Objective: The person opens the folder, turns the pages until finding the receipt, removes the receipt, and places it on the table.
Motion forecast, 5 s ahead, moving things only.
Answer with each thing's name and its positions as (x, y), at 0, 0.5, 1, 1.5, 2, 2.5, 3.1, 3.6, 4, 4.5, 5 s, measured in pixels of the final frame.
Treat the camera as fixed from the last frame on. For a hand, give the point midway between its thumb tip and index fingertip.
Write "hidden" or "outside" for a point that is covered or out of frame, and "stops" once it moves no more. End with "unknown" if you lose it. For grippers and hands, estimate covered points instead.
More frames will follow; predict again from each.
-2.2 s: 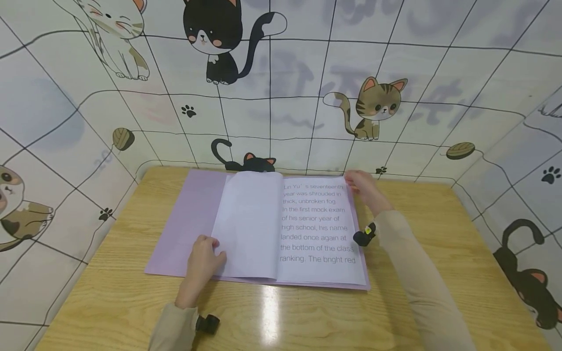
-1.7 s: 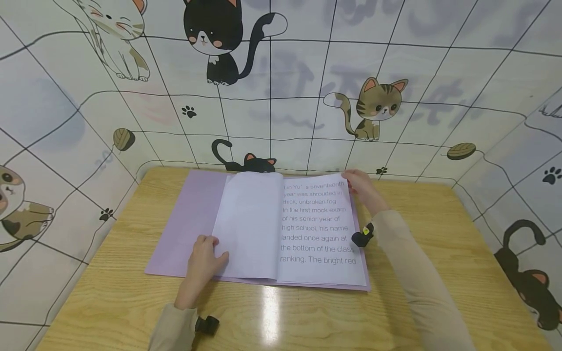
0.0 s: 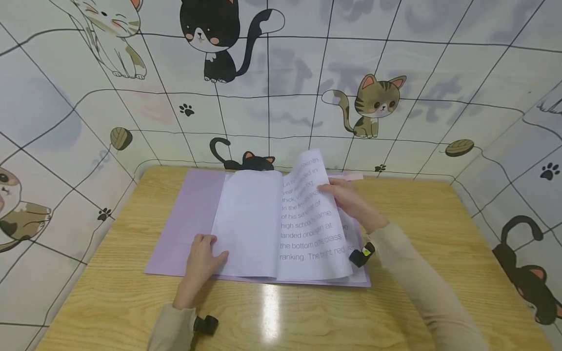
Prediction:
white printed page: (313, 218) (308, 216) (295, 214) (289, 210) (283, 211) (274, 210) (270, 214) (263, 216) (257, 216) (249, 217) (245, 220)
left hand: (224, 248) (224, 247) (224, 245) (239, 243) (257, 230) (275, 232) (254, 232) (242, 229) (229, 231) (216, 234) (216, 242)
right hand: (319, 186) (309, 184) (295, 181) (289, 178) (283, 178) (276, 178) (274, 182) (276, 184) (283, 185) (292, 188) (304, 189)

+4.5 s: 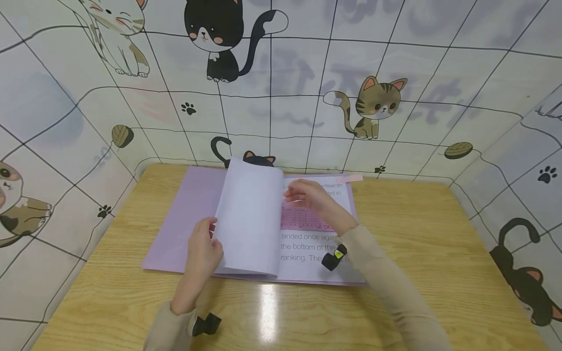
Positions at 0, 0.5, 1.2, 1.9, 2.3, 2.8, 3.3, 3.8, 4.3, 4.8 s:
pink paper receipt: (309, 216) (309, 216) (309, 216) (309, 216) (309, 216) (308, 219) (309, 217) (313, 216) (326, 214) (340, 212)
left hand: (216, 233) (217, 241) (216, 247) stops
right hand: (293, 188) (305, 189) (330, 190) (342, 195) (340, 200) (331, 209) (329, 207) (335, 206) (348, 206) (361, 205)

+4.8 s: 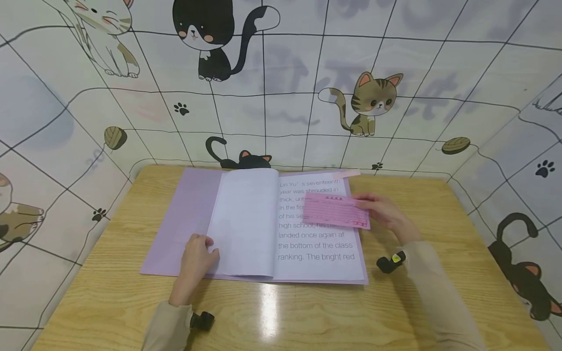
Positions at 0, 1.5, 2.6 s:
pink paper receipt: (336, 212) (392, 228) (401, 240)
right hand: (358, 203) (414, 222) (419, 231)

